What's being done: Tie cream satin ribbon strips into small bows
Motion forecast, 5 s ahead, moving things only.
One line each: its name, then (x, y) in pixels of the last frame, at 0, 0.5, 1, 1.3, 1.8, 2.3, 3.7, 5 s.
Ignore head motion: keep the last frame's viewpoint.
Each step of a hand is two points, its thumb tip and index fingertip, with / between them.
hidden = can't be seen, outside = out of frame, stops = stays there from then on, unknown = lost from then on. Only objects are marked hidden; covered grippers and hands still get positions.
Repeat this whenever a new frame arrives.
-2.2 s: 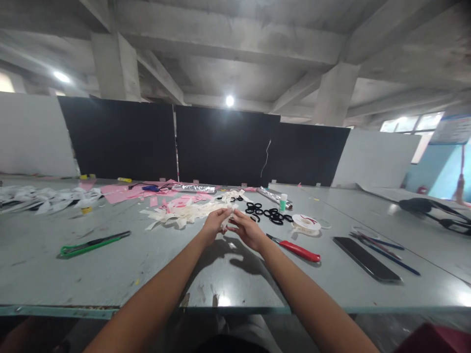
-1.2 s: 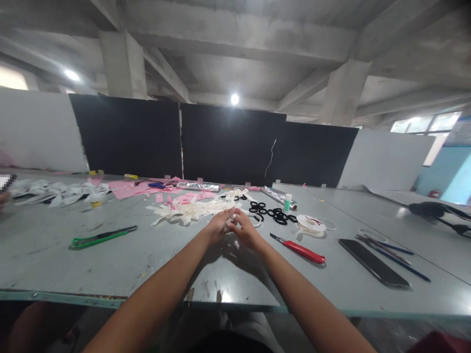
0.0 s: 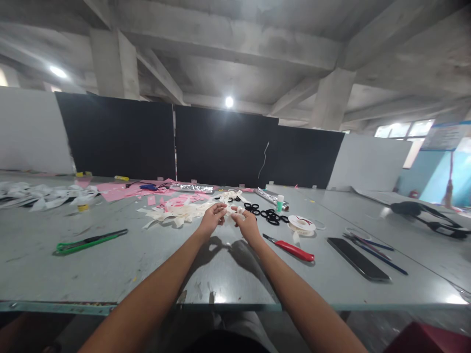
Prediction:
cream satin ribbon bow: (230, 211) (230, 211) (229, 212) (229, 212) (234, 212) (234, 211) (247, 217) (253, 240)
left hand: (229, 211)/(227, 207) (230, 214)/(228, 206) (227, 210)/(224, 205) (225, 211)/(221, 207) (230, 213)/(234, 211) (235, 214)/(234, 214) (244, 224)/(242, 199) (241, 253)/(233, 217)
right hand: (233, 214)/(232, 208) (232, 214)/(231, 208) (228, 216)/(226, 208) (228, 216)/(227, 206) (233, 213)/(232, 204) (238, 209)/(231, 208) (253, 217)/(246, 198) (265, 242)/(245, 210)

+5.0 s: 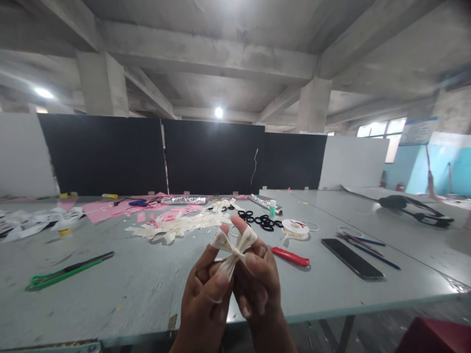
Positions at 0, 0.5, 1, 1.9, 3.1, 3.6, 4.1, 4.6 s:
cream satin ribbon bow: (238, 253) (233, 263) (230, 260) (235, 274) (225, 247) (220, 247) (219, 263) (222, 272)
left hand: (225, 269)/(219, 230) (220, 282)/(230, 244) (223, 269)/(219, 231) (219, 272)/(232, 240) (223, 238)/(221, 247) (218, 243)/(218, 247) (220, 259)/(218, 258) (212, 276)/(216, 276)
right hand: (248, 255)/(230, 221) (238, 278)/(228, 228) (238, 266)/(228, 224) (261, 290)/(226, 231) (249, 242)/(238, 238) (231, 251)/(231, 257) (242, 251)/(240, 257) (229, 268)/(229, 257)

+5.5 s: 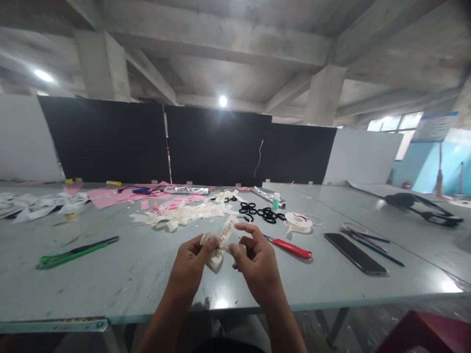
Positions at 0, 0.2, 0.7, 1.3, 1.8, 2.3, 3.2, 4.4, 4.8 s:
cream satin ribbon bow: (220, 246) (222, 237) (232, 249) (228, 238) (223, 226) (220, 224) (226, 219) (227, 235) (224, 236)
left hand: (218, 239)/(219, 249) (222, 227)/(217, 241) (235, 236)/(235, 233) (222, 235)/(223, 235) (222, 216)/(221, 219) (222, 212)/(220, 217) (224, 216)/(223, 219) (222, 229)/(224, 221) (222, 234)/(224, 233)
right hand: (233, 244)/(234, 228) (248, 210)/(248, 215) (237, 212)/(239, 215) (231, 222)/(225, 220) (224, 220)/(225, 220) (220, 221)/(222, 225) (230, 210)/(231, 212) (231, 224)/(234, 222) (227, 235)/(223, 233)

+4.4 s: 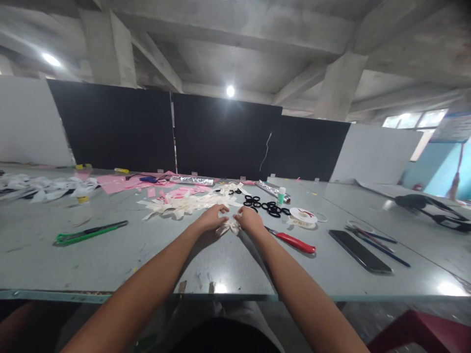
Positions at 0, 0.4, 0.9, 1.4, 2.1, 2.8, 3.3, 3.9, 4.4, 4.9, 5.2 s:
thin curled white tape strip: (245, 215) (245, 215) (245, 215) (245, 215) (245, 215) (244, 215) (241, 213) (232, 202) (230, 204) (233, 204) (228, 205)
left hand: (227, 220)/(228, 212) (226, 224)/(228, 224) (225, 230)/(228, 224) (226, 224)/(228, 220) (220, 216)/(225, 215) (219, 216)/(225, 214) (228, 214)/(232, 205) (231, 208)/(230, 211) (231, 207)/(230, 210) (222, 205)/(222, 212) (221, 214)/(224, 208)
right hand: (235, 216)/(238, 214) (231, 226)/(227, 224) (237, 228)/(229, 224) (232, 223)/(231, 221) (262, 202)/(261, 204) (253, 215)/(250, 213) (245, 213)/(244, 211) (235, 201)/(234, 201) (232, 204)/(231, 206) (244, 197)/(243, 199) (237, 208)/(234, 207)

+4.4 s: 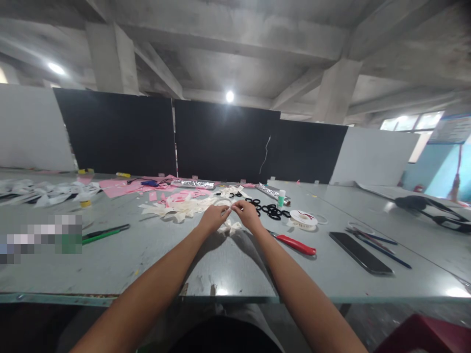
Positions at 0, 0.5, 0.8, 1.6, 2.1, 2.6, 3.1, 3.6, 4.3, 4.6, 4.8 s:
cream satin ribbon bow: (231, 227) (231, 227) (231, 227) (233, 218) (232, 219) (232, 220) (232, 221) (232, 220) (231, 221) (230, 218) (231, 217)
left hand: (231, 210)/(231, 212) (223, 207)/(223, 214) (222, 216)/(225, 211) (228, 220)/(229, 218) (229, 216)/(228, 213) (231, 218)/(230, 215) (230, 218)/(230, 216) (230, 220)/(231, 218) (231, 216)/(231, 214) stops
right hand: (233, 207)/(232, 208) (244, 199)/(243, 202) (238, 210)/(234, 209) (239, 206)/(237, 205) (237, 207)/(235, 208) (232, 214)/(232, 210) (233, 213)/(231, 211) (233, 213)/(231, 213) (231, 212)/(236, 219) (232, 210)/(232, 218) (233, 208)/(234, 216)

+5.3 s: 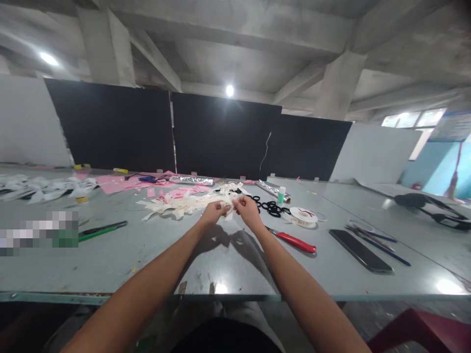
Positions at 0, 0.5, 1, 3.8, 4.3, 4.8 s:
cream satin ribbon bow: (229, 208) (234, 231) (234, 248) (230, 226) stops
thin curled white tape strip: hidden (214, 211) (214, 211) (219, 204) stops
left hand: (234, 206)/(229, 211) (235, 231)/(235, 229) (230, 254)/(233, 253) (221, 212)/(221, 212) stops
right hand: (235, 199)/(236, 202) (246, 233)/(238, 226) (244, 257)/(234, 247) (307, 244)/(306, 242) unknown

